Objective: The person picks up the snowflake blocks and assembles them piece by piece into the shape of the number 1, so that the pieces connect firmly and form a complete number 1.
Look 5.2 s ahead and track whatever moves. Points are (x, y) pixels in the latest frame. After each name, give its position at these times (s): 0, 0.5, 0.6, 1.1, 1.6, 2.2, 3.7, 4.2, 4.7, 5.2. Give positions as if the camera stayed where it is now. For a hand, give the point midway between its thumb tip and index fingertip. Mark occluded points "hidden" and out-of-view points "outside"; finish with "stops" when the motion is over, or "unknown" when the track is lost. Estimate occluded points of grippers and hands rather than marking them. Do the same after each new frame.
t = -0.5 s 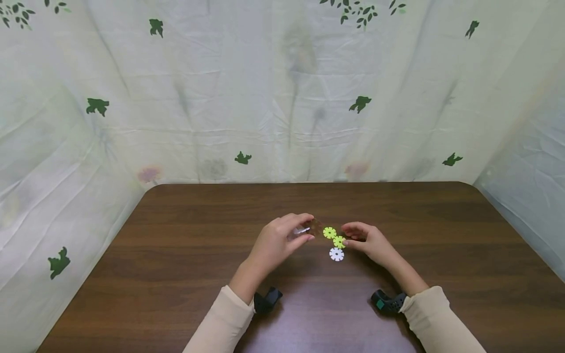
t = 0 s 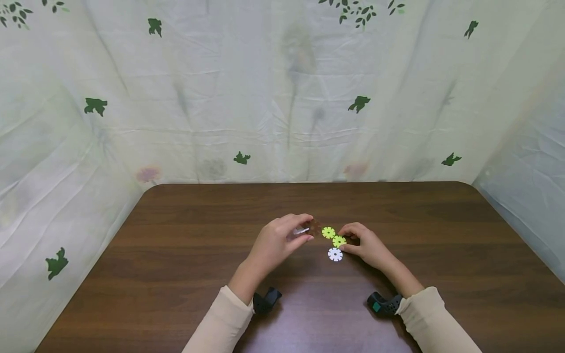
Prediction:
chain of white, purple and pink snowflake blocks: (298, 232) (299, 232) (299, 232) (301, 234) (303, 235) (305, 235) (301, 238) (301, 241) (254, 255) (248, 252)
yellow snowflake block: (339, 241) (341, 236) (342, 234) (340, 226) (336, 226) (333, 229) (327, 232) (325, 236) (321, 237) (313, 229)
left hand: (304, 228) (304, 229) (304, 229) (306, 229) (307, 232) (311, 233) (311, 238) (314, 237) (315, 238) (306, 231)
right hand: (330, 241) (333, 234) (334, 232) (335, 225) (332, 227) (329, 231) (322, 232) (319, 234) (318, 236) (324, 233)

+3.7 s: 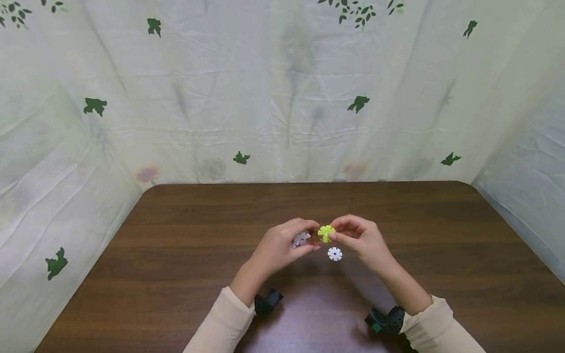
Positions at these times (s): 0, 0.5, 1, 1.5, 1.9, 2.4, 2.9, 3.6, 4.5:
chain of white, purple and pink snowflake blocks: (300, 238) (301, 241) (254, 255) (248, 252) stops
yellow snowflake block: (326, 232) (324, 236) (320, 237) (313, 229) (306, 224) stops
white snowflake block: (335, 254) (335, 254) (335, 254) (335, 254) (335, 254) (335, 254) (337, 250) (335, 224) (324, 221)
left hand: (311, 238) (313, 237) (314, 238) (305, 231) (298, 226) stops
right hand: (321, 232) (318, 234) (317, 236) (323, 233) (327, 242) (325, 251) (327, 249) (328, 223) (318, 223)

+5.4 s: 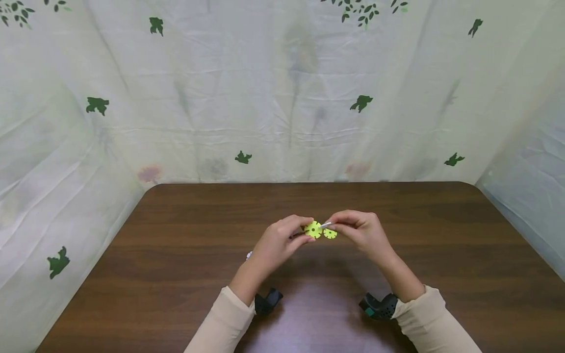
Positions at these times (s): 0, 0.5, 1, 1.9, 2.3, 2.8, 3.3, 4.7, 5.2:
yellow snowflake block: (313, 229) (312, 230) (312, 230) (302, 234) (300, 232) (296, 230) (296, 231) (298, 233) (302, 234)
white snowflake block: (326, 225) (324, 225) (322, 225) (315, 231) (312, 228) (309, 225) (309, 225) (311, 227) (313, 230)
yellow snowflake block: (330, 233) (330, 233) (330, 233) (330, 233) (330, 233) (330, 233) (329, 233) (328, 221) (326, 226)

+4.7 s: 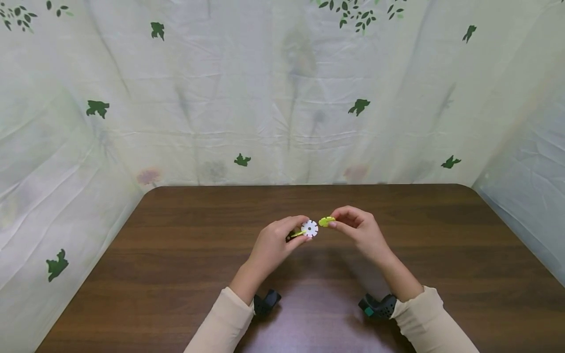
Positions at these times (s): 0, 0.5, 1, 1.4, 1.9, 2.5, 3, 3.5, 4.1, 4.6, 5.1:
chain of white, purple and pink snowflake blocks: hidden (252, 255) (262, 257) (270, 258) (279, 260) (289, 255) (321, 266) (329, 272) (328, 280) (328, 283) (328, 285)
brown snowflake block: (290, 237) (293, 238) (292, 238) (290, 238) (300, 235) (310, 232) (328, 233) (330, 236) (325, 246) (324, 251) (324, 253)
yellow snowflake block: (298, 234) (301, 235) (300, 234) (298, 233) (309, 231) (318, 224) (332, 222) (330, 226) (324, 237) (323, 242) (323, 246)
white snowflake block: (310, 228) (312, 231) (311, 229) (309, 225) (316, 222) (325, 215) (334, 209) (329, 212) (322, 226) (322, 232) (321, 236)
yellow snowflake block: (327, 222) (325, 226) (323, 224) (320, 218) (326, 214) (334, 208) (339, 198) (332, 201) (322, 215) (321, 223) (319, 226)
left hand: (301, 231) (304, 232) (303, 231) (300, 227) (298, 229) (286, 244) (310, 254) (316, 259) (313, 267) (312, 264) (314, 256)
right hand: (322, 222) (319, 227) (317, 223) (309, 228) (312, 225) (321, 218) (331, 208) (327, 210) (318, 225) (317, 231) (317, 232)

